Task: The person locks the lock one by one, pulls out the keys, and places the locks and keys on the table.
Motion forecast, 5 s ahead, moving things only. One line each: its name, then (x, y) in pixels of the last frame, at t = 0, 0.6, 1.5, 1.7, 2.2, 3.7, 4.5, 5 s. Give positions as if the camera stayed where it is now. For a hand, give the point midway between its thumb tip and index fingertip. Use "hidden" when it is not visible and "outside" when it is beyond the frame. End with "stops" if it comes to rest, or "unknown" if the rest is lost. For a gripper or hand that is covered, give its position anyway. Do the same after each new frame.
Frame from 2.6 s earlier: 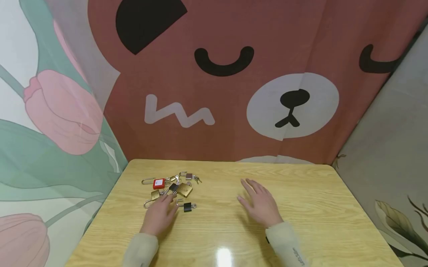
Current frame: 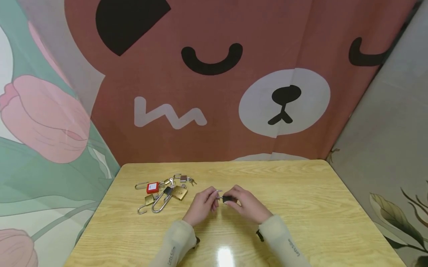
small silver key: hidden (238, 194) (236, 194) (237, 194) (237, 192) (238, 188) (234, 202) (232, 210)
right hand: (225, 201) (228, 192) (226, 194) (226, 194) (227, 193) (241, 188) (234, 209) (234, 207)

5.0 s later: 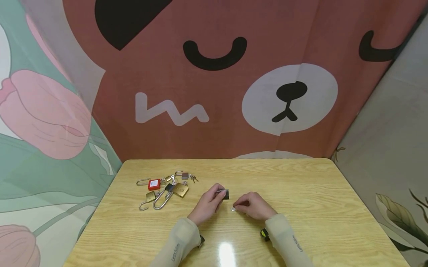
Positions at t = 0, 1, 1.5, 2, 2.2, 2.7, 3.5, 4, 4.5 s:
left hand: (228, 194) (229, 192) (229, 189) (230, 189) (229, 191) (230, 197) (229, 202) (231, 203) (227, 199)
right hand: (236, 206) (230, 198) (227, 194) (229, 194) (230, 194) (230, 198) stops

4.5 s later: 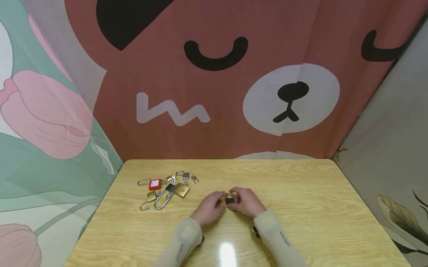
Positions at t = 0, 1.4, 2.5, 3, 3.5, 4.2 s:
large long-shackle brass padlock: (181, 190) (192, 196) (211, 207) (211, 207) (208, 208) (212, 199)
brass padlock's keys on a ring: (186, 183) (196, 191) hidden hidden hidden (221, 197)
dark padlock with silver shackle: (171, 188) hidden (207, 193) stops
round-headed silver key with ring: (175, 182) hidden hidden (213, 193) (212, 191) hidden
left hand: (228, 200) (196, 194) (204, 202) (198, 203) (188, 209) (192, 196)
right hand: (230, 200) (206, 202) (212, 208) (212, 209) (209, 209) (212, 199)

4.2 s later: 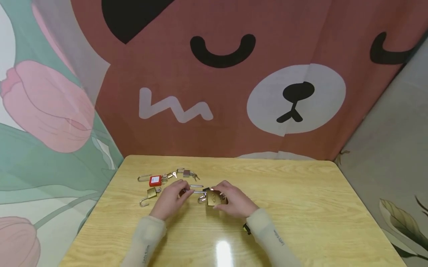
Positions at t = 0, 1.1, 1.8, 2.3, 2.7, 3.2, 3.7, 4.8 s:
large long-shackle brass padlock: (213, 198) (227, 194) (229, 185) (230, 188) (231, 191) stops
brass padlock's keys on a ring: (223, 197) (237, 193) hidden hidden hidden hidden hidden hidden
left hand: (193, 194) (202, 182) (206, 183) (209, 188) (210, 188) (213, 189) (217, 191) (215, 188)
right hand: (214, 198) (228, 193) (233, 185) (234, 187) (231, 186) (229, 185) (231, 186) (236, 182)

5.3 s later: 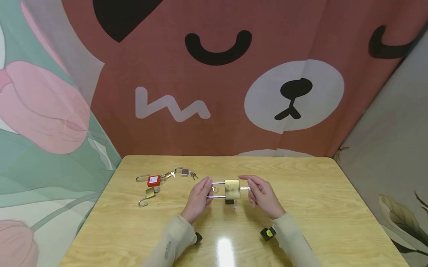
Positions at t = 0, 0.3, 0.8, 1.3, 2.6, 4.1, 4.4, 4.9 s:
large long-shackle brass padlock: (231, 189) (228, 190) (229, 191) (229, 193) (240, 196) (247, 195) stops
brass padlock's keys on a ring: (245, 188) (257, 193) (253, 200) (248, 206) stops
left hand: (213, 186) (210, 186) (210, 187) (211, 188) (232, 182) (249, 196) (250, 198) (249, 200)
right hand: (246, 179) (254, 184) (249, 198) (251, 197) (240, 184) (246, 198) stops

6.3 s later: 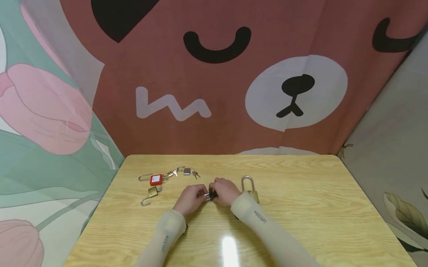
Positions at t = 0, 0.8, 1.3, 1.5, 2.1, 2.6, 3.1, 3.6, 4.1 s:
dark padlock with silver shackle: (213, 194) (216, 188) (219, 186) (219, 190) (223, 189) (221, 190) (222, 189) stops
round-headed silver key with ring: (217, 189) (225, 189) (227, 186) (227, 191) hidden hidden hidden (228, 185) (230, 185)
left hand: (211, 197) (209, 185) (213, 185) (212, 185) (216, 190) (217, 190) (220, 190) stops
right hand: (214, 197) (212, 190) (216, 187) (215, 191) (223, 189) (222, 190) (223, 189) (227, 183) (233, 185)

